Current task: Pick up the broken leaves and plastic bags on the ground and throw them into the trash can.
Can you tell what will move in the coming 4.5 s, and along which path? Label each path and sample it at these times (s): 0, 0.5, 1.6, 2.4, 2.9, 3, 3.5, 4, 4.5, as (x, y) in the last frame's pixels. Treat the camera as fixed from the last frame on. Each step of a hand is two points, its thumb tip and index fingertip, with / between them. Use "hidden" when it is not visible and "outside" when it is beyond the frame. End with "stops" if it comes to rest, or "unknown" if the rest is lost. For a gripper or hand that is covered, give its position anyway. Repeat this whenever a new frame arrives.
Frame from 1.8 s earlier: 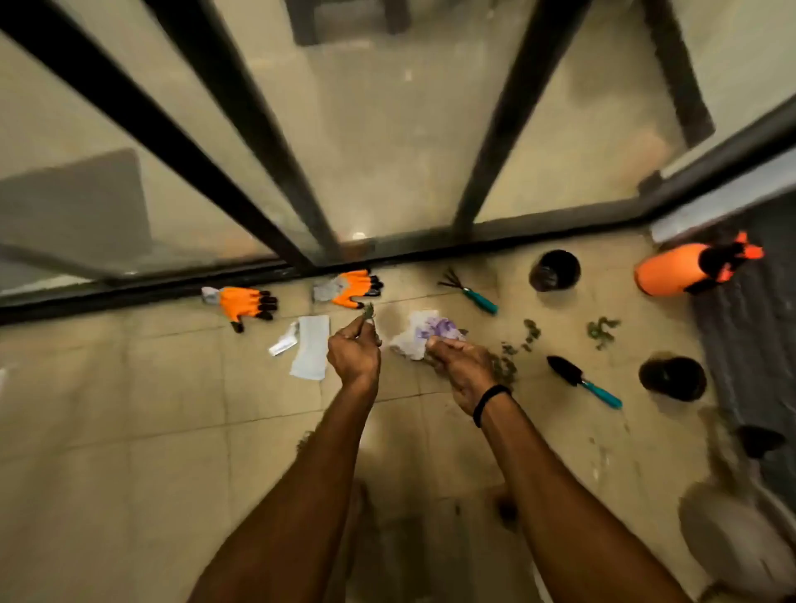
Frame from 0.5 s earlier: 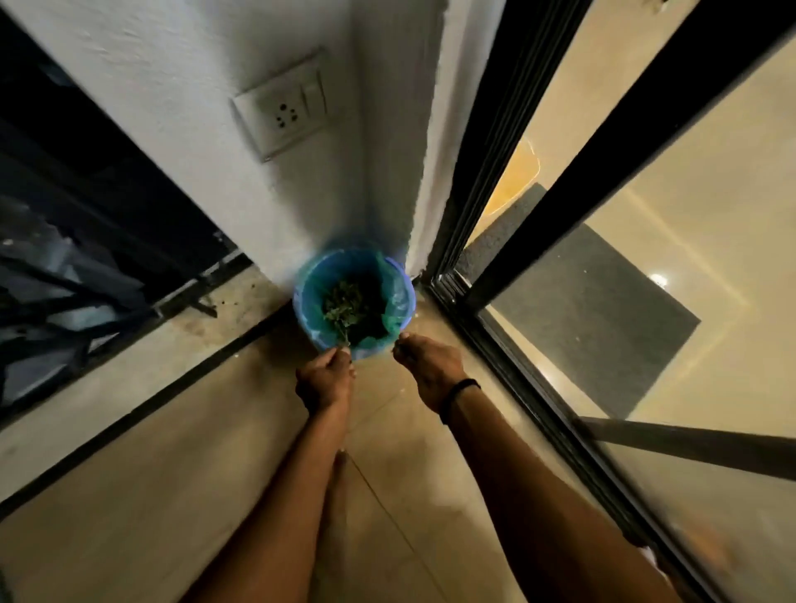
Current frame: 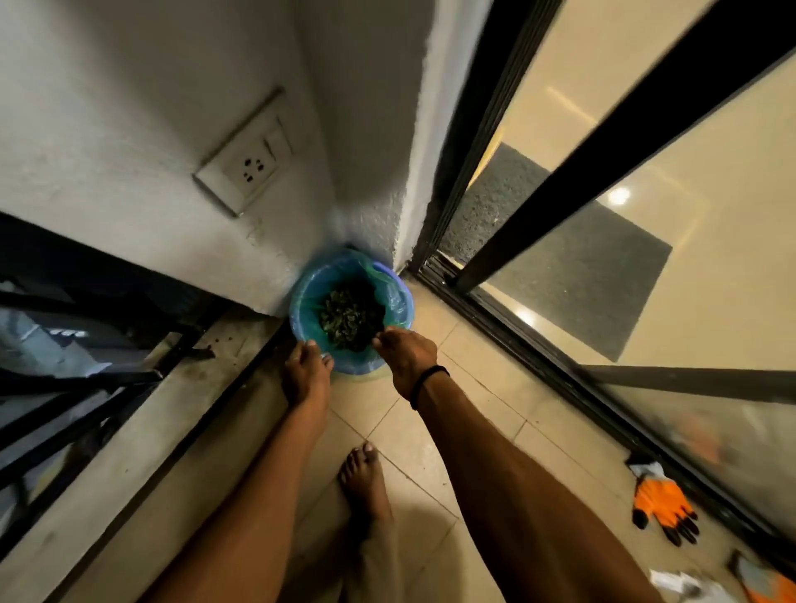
left hand: (313, 346)/(316, 344) (480, 398)/(478, 405) outside outside unknown
right hand: (386, 340)/(383, 334) (575, 460)/(571, 449) outside outside outside outside outside outside outside

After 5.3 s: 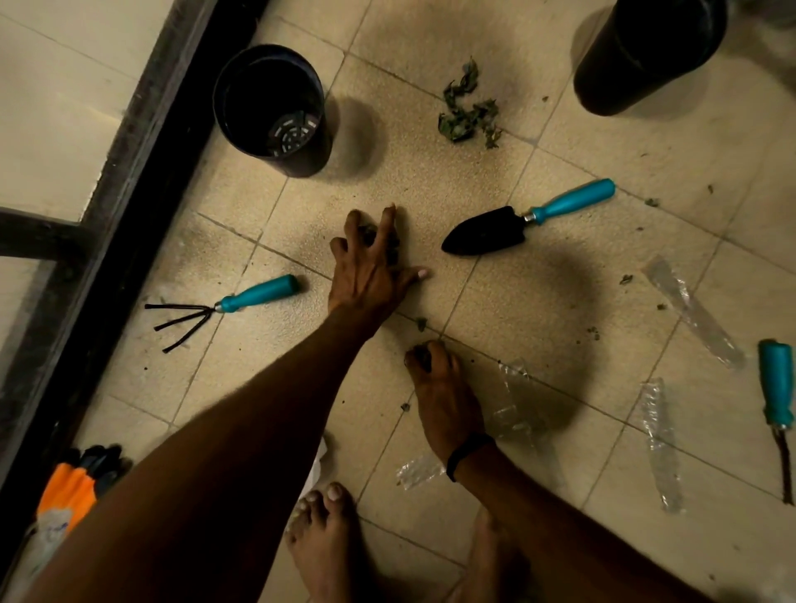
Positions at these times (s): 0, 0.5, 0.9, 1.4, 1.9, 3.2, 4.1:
bunch of torn green leaves: (422, 357) (411, 355) (411, 393) outside hidden outside hidden
small clump of green leaves: (376, 239) (395, 267) (334, 349) outside hidden outside hidden
left hand: (425, 270)/(392, 212) (397, 266)/(400, 262) (318, 353)/(316, 341) outside unknown
right hand: (423, 404)/(415, 361) (408, 404)/(411, 360) (416, 394)/(413, 377) outside unknown

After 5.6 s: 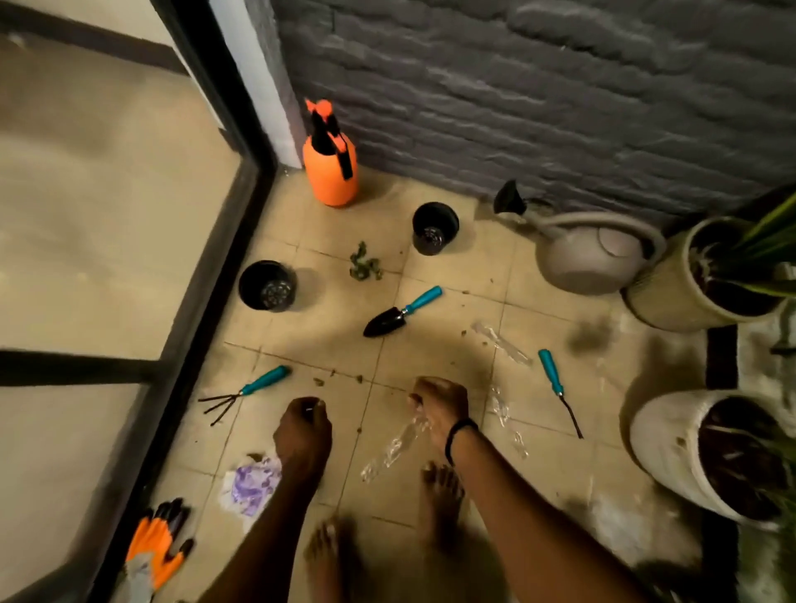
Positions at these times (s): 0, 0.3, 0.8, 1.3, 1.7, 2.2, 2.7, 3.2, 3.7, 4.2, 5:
curled cluster of green leaves: (363, 264) (363, 264) (366, 263) (359, 269) (350, 274) (355, 295) (330, 294) (340, 279) (351, 283) (364, 286) (389, 288)
left hand: (316, 400)/(314, 399) (367, 307)/(362, 304) (354, 255)/(354, 236) (353, 266)/(356, 263) (346, 268)/(353, 269) (343, 283)/(359, 279) (327, 278)/(332, 287) (350, 280)/(340, 271) (342, 274)/(339, 274) (361, 284)/(366, 281) (383, 274)/(405, 273)
right hand: (414, 389)/(410, 390) (442, 316)/(444, 314) (360, 278)/(377, 248) (373, 270)/(372, 268) (389, 275)/(390, 271) (350, 294)/(352, 283) (370, 278)/(367, 267) (369, 272)/(364, 271) (408, 257)/(402, 253) (381, 275)/(382, 272) (386, 270)/(385, 268)

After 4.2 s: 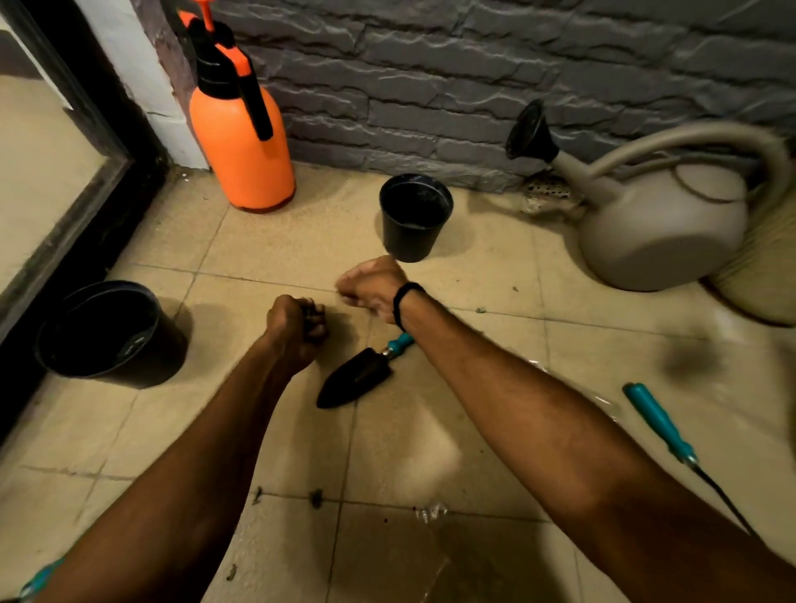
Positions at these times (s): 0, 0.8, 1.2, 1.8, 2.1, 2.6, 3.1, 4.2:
curled cluster of green leaves: (311, 318) (357, 312) (357, 308) (358, 304) (358, 302) (362, 300) (376, 309) (219, 352)
left hand: (304, 314)/(311, 305) (338, 282)/(378, 277) (343, 283)/(367, 272) (353, 282)/(354, 285) (356, 282)/(354, 284) (360, 273)/(369, 280) (370, 282)/(382, 288) (229, 324)/(219, 334)
right hand: (338, 290)/(338, 283) (342, 268)/(341, 267) (345, 275)/(343, 279) (366, 258)/(361, 256) (364, 251)/(362, 246) (487, 286)/(481, 286) (487, 310)/(477, 307) (278, 314)/(278, 303)

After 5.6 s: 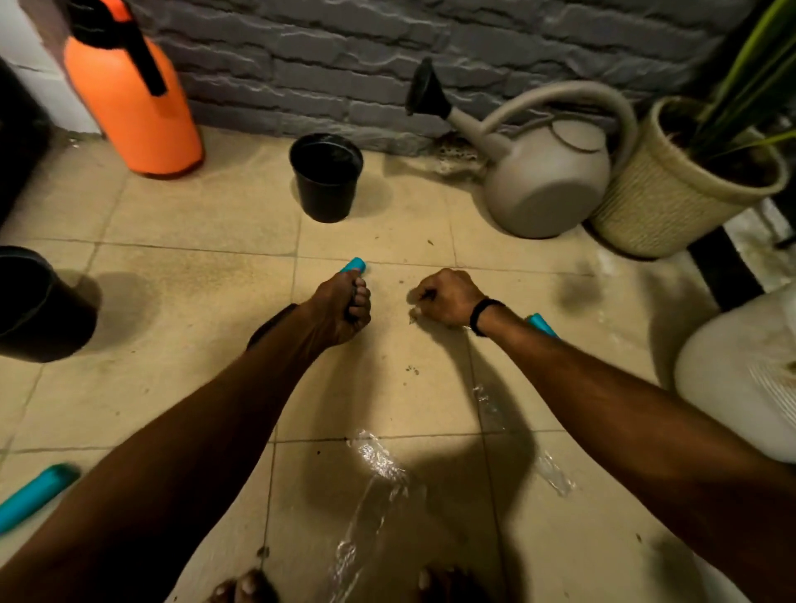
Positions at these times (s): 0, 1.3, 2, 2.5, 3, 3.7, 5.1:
curled cluster of green leaves: (351, 301) (369, 319) (366, 328) (345, 337) (329, 334) (346, 321) (313, 286)
left hand: (357, 277)/(361, 284) (371, 295)/(376, 302) (371, 306)/(376, 310) (353, 320)/(351, 318) (332, 307)/(337, 311) (345, 297)/(354, 301) (319, 270)/(318, 267)
right hand: (417, 311)/(416, 302) (456, 332)/(450, 329) (389, 325)/(393, 323) (408, 377)/(428, 361) (374, 327)/(395, 302) (378, 265)/(377, 269) (410, 279)/(402, 278)

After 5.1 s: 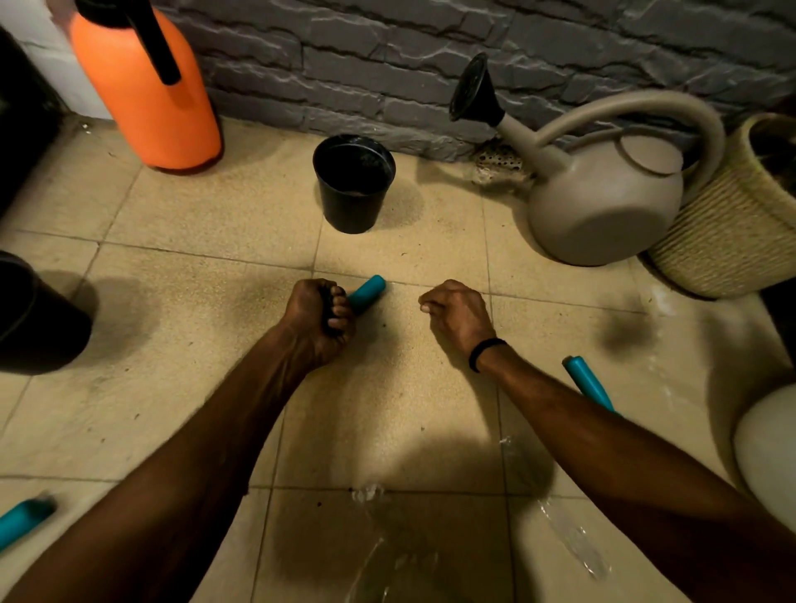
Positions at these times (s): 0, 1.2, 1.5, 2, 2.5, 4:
small green leaf scrap: hidden (240, 488) (240, 488) (240, 488) (240, 488) (131, 539)
left hand: (336, 292)/(334, 291) (138, 359)/(103, 383) (155, 386)/(123, 407) (178, 369)/(150, 386) (132, 398)/(98, 416) unknown
right hand: (436, 305)/(427, 302) (282, 336)/(278, 339) (366, 327)/(364, 325) (338, 332)/(341, 323) (243, 478)/(240, 472) (158, 574)/(140, 563)

